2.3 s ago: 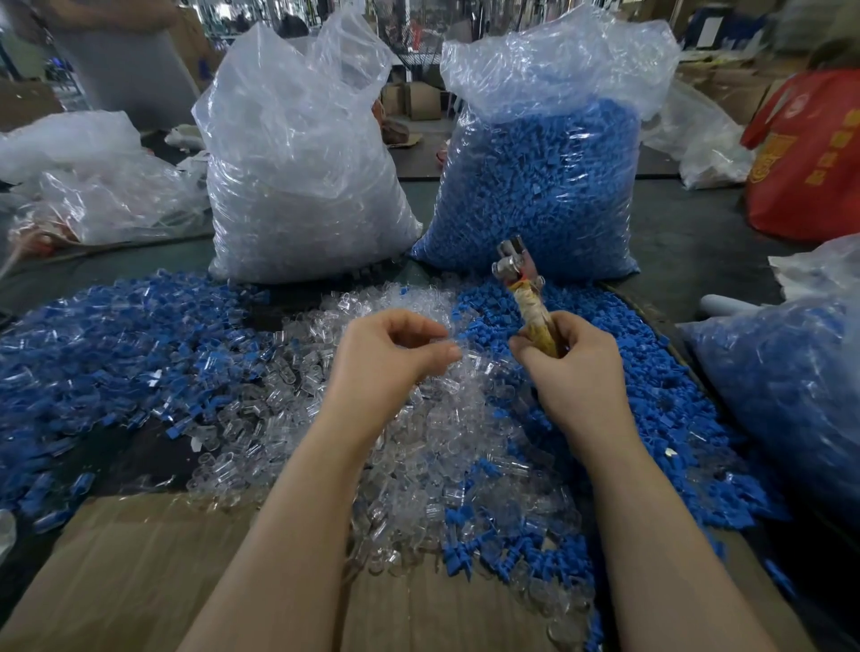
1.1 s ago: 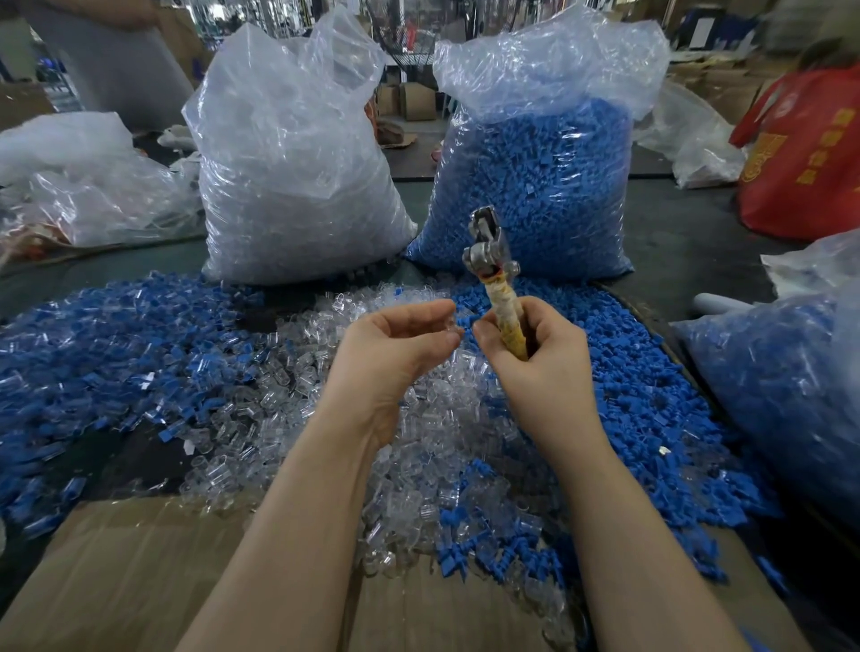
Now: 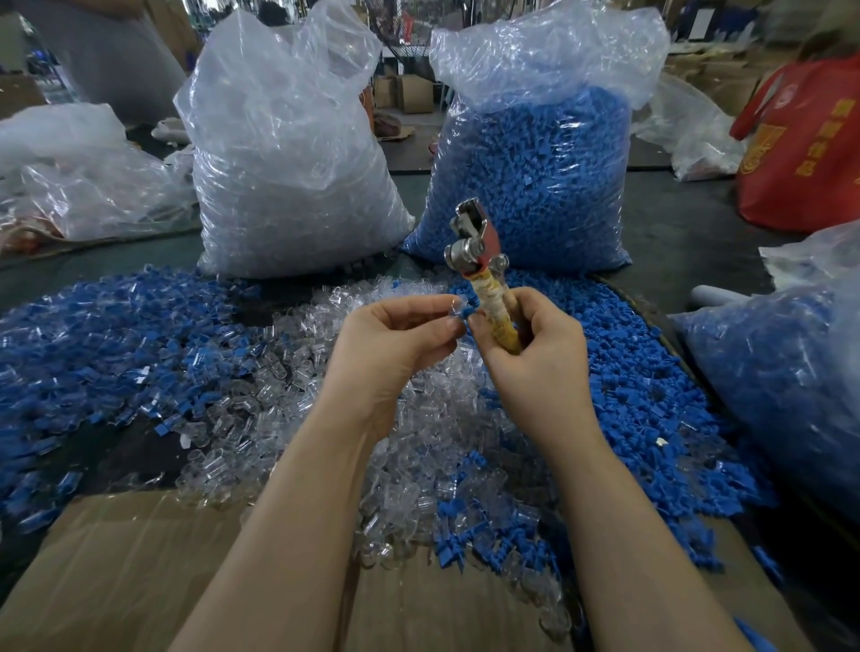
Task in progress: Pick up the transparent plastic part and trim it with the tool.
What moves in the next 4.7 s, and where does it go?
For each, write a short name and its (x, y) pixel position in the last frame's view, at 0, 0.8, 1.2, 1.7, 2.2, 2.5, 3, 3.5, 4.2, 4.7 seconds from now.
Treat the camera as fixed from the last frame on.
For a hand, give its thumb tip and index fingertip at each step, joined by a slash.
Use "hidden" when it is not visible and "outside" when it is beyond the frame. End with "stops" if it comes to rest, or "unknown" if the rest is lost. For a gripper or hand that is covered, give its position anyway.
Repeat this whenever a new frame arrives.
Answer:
pliers with taped yellow handle: (484, 276) (488, 280) (478, 306) (487, 272) (488, 276) (469, 307) (463, 318) (463, 321) (497, 307) (525, 337)
small transparent plastic part: (457, 308) (443, 297) (425, 284) (456, 305) (452, 302) (413, 275) (420, 279) (421, 282) (301, 281) hidden
left hand: (456, 330)/(458, 306) (450, 314)/(443, 293) (428, 298)/(417, 277) (460, 319)/(456, 295) (453, 314)/(448, 292) (419, 294)/(406, 268) (420, 293)/(407, 262) (419, 294)/(408, 265) (299, 279)/(310, 277) (184, 319)/(218, 316)
right hand: (467, 319)/(480, 324) (470, 330)/(475, 330) (469, 359)/(475, 353) (465, 313)/(476, 326) (460, 325)/(468, 332) (453, 361)/(473, 355) (453, 370)/(471, 356) (477, 384)/(472, 361) (513, 338)/(516, 327) (551, 370)/(569, 361)

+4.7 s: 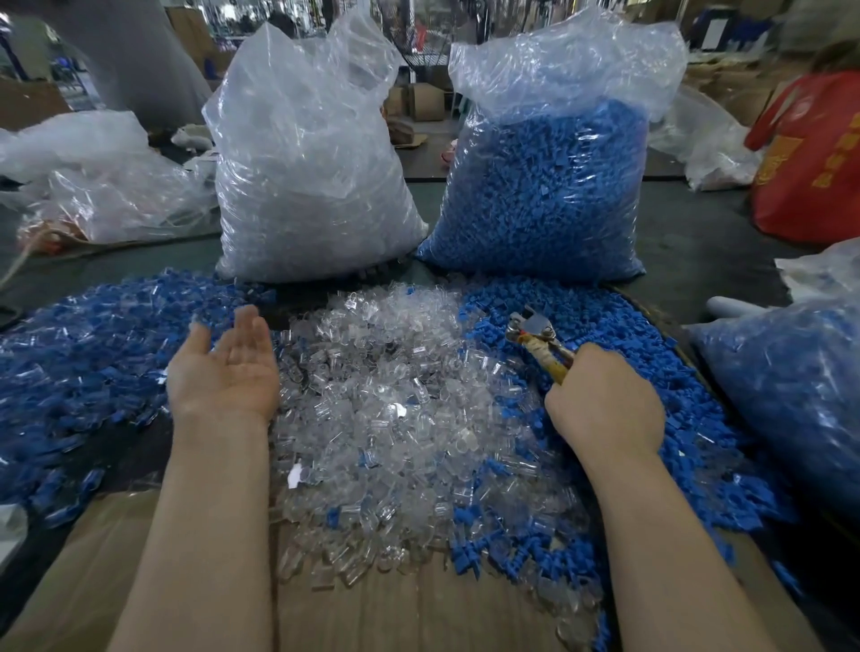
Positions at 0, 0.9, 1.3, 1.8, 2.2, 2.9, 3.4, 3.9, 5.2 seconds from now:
pliers with taped yellow handle: (540, 345) (530, 339) (525, 357) (525, 346) (534, 311) (522, 306) (522, 297) (520, 295) (512, 291)
small transparent plastic part: hidden hidden hidden hidden hidden (436, 360) (458, 330) (458, 324) (469, 324)
left hand: (208, 322)/(240, 320) (392, 338)/(403, 342) (418, 344)/(419, 335) (437, 377)/(431, 358) (411, 370)/(431, 366) (436, 355)/(436, 354) (466, 343)/(452, 325) (456, 336)/(454, 318) (464, 339)/(473, 320)
right hand: (566, 378)/(584, 370) (556, 376)/(571, 376) (556, 385)/(563, 385) (551, 373)/(564, 377) (532, 351)/(553, 357) (515, 353)/(529, 360) (501, 337)/(506, 340) (491, 335)/(486, 322) (483, 330)/(496, 329)

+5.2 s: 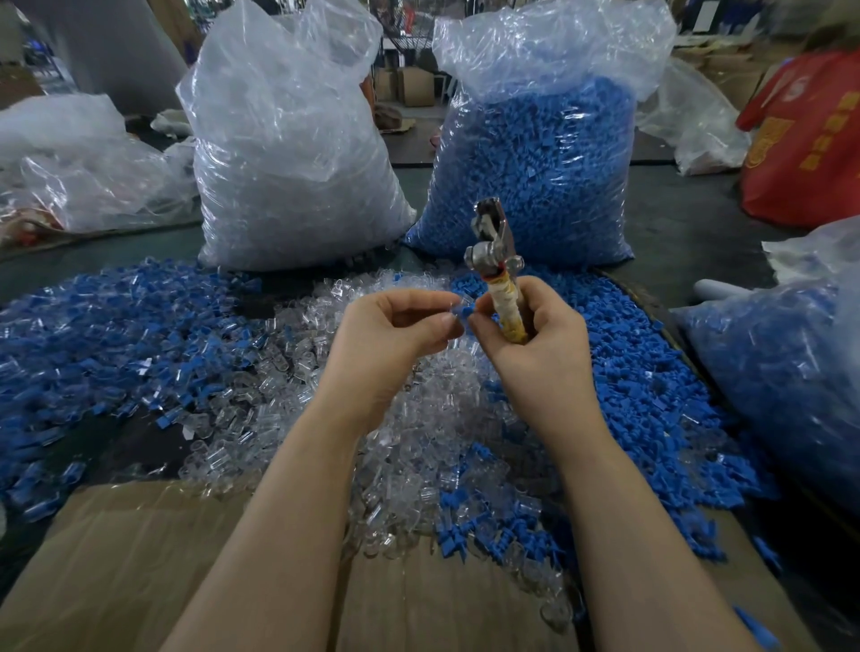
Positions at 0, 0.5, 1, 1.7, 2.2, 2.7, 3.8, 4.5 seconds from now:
pliers with taped yellow handle: (499, 274) (499, 271) (502, 271) (496, 270) (506, 282) (476, 319) (486, 321) (537, 326)
small transparent plastic part: (456, 309) (460, 307) (460, 309) (457, 304) (439, 283) (435, 283) (291, 280) hidden
left hand: (451, 324)/(459, 304) (462, 323)/(465, 297) (468, 326)/(463, 296) (458, 315)/(457, 295) (445, 300)/(435, 273) (435, 296)/(425, 265) (288, 276)/(299, 278) (317, 296)/(321, 289)
right hand: (469, 314)/(482, 314) (472, 312)/(487, 314) (474, 312)/(488, 316) (471, 315)/(477, 309) (482, 330)/(487, 327) (471, 368)/(481, 355) (485, 367)/(504, 345) (561, 360)/(584, 350)

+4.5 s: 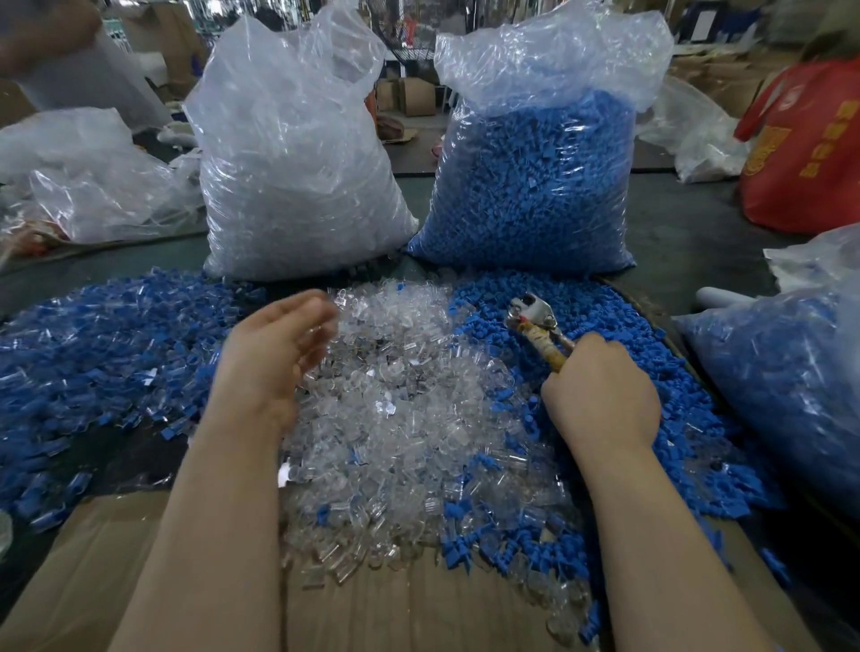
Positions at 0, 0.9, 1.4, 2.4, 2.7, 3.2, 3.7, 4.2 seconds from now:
pliers with taped yellow handle: (539, 335) (523, 321) (528, 288) (528, 345) (522, 345) (527, 294) (521, 276) (508, 279)
small transparent plastic part: hidden hidden (436, 335) (432, 334) (435, 329) (439, 313) (458, 323) (459, 323)
left hand: (321, 306)/(324, 299) (413, 372)/(416, 370) (435, 334)/(431, 340) (423, 335)/(412, 321) (432, 327)/(420, 321) (444, 329)/(435, 305) (466, 344)/(461, 315) (465, 339)/(460, 303)
right hand: (564, 369)/(587, 359) (534, 354)/(550, 354) (508, 330)/(510, 329) (556, 377)/(568, 375) (547, 374)/(559, 369) (518, 334)/(531, 342) (495, 320)/(496, 320) (485, 321)/(488, 323)

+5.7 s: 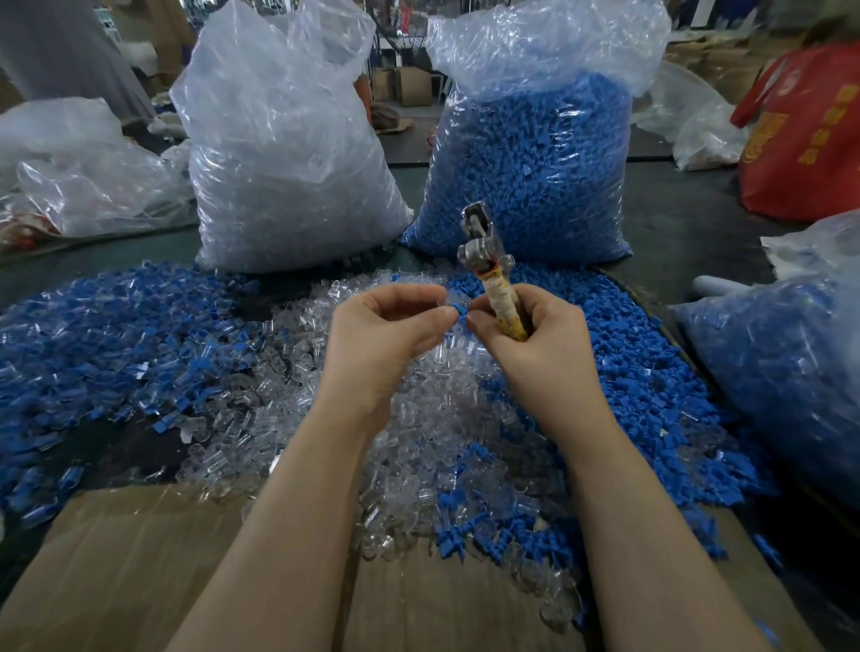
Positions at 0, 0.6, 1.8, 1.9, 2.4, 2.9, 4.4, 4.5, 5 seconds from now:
pliers with taped yellow handle: (492, 273) (487, 297) (466, 321) (464, 321) (509, 303) (551, 330) (522, 339) (522, 334) (525, 283)
small transparent plastic part: (449, 302) (432, 285) (426, 285) (424, 287) (229, 308) hidden hidden hidden hidden
small transparent plastic part: hidden hidden hidden hidden hidden hidden (422, 336) (423, 330) (437, 316)
left hand: (454, 320)/(446, 300) (438, 302)/(427, 283) (426, 299)/(421, 281) (424, 301)/(418, 281) (221, 305)/(236, 305) (256, 290)/(268, 287) (428, 336)/(424, 333) (428, 337)/(424, 327) (432, 325)/(429, 313)
right hand: (468, 313)/(473, 316) (474, 340)/(485, 342) (483, 367)/(482, 353) (478, 365)/(487, 356) (519, 336)/(539, 303) (571, 367)/(598, 354) (547, 372)/(561, 368) (546, 363)/(562, 362) (520, 322)/(516, 315)

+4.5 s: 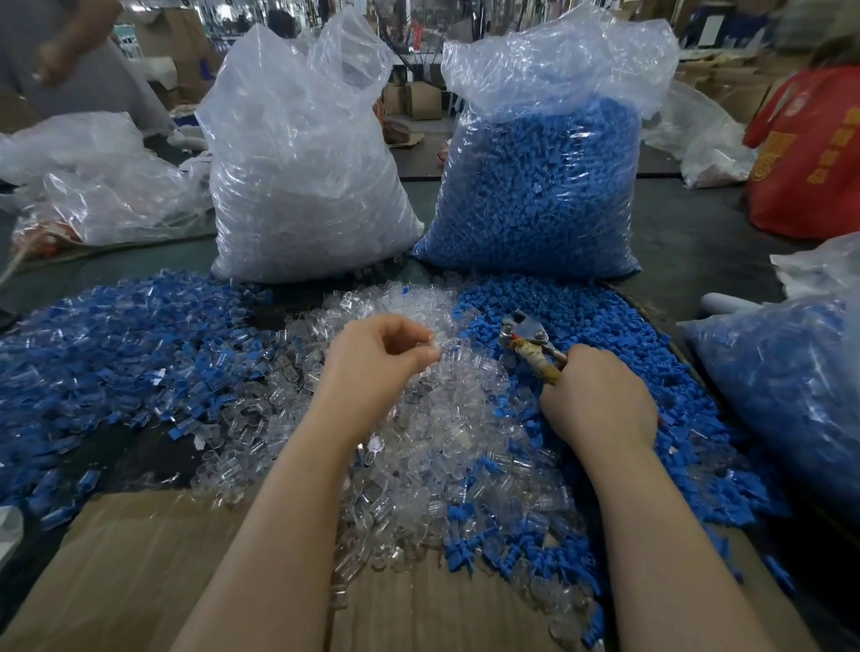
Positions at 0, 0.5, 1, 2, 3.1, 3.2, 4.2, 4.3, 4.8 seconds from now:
pliers with taped yellow handle: (531, 348) (535, 298) (539, 279) (516, 284) (500, 291) (495, 296) (477, 330) (476, 330) (486, 323)
small transparent plastic part: (434, 343) (449, 330) (453, 318) (471, 316) (457, 305) (455, 303) (436, 295) (436, 295) (415, 296)
left hand: (439, 350)/(435, 339) (443, 338)/(441, 326) (452, 324)/(442, 310) (477, 329)/(467, 310) (457, 318)/(452, 303) (453, 313)/(448, 298) (437, 307)/(428, 281) (436, 309)/(429, 282) (413, 303)/(415, 289)
right hand: (555, 378)/(571, 377) (530, 336)/(525, 329) (503, 311)/(500, 310) (493, 316)/(499, 325) (479, 323)/(483, 337) (478, 332)/(482, 342) (491, 382)/(488, 370) (494, 380)/(486, 371) (490, 362)/(491, 354)

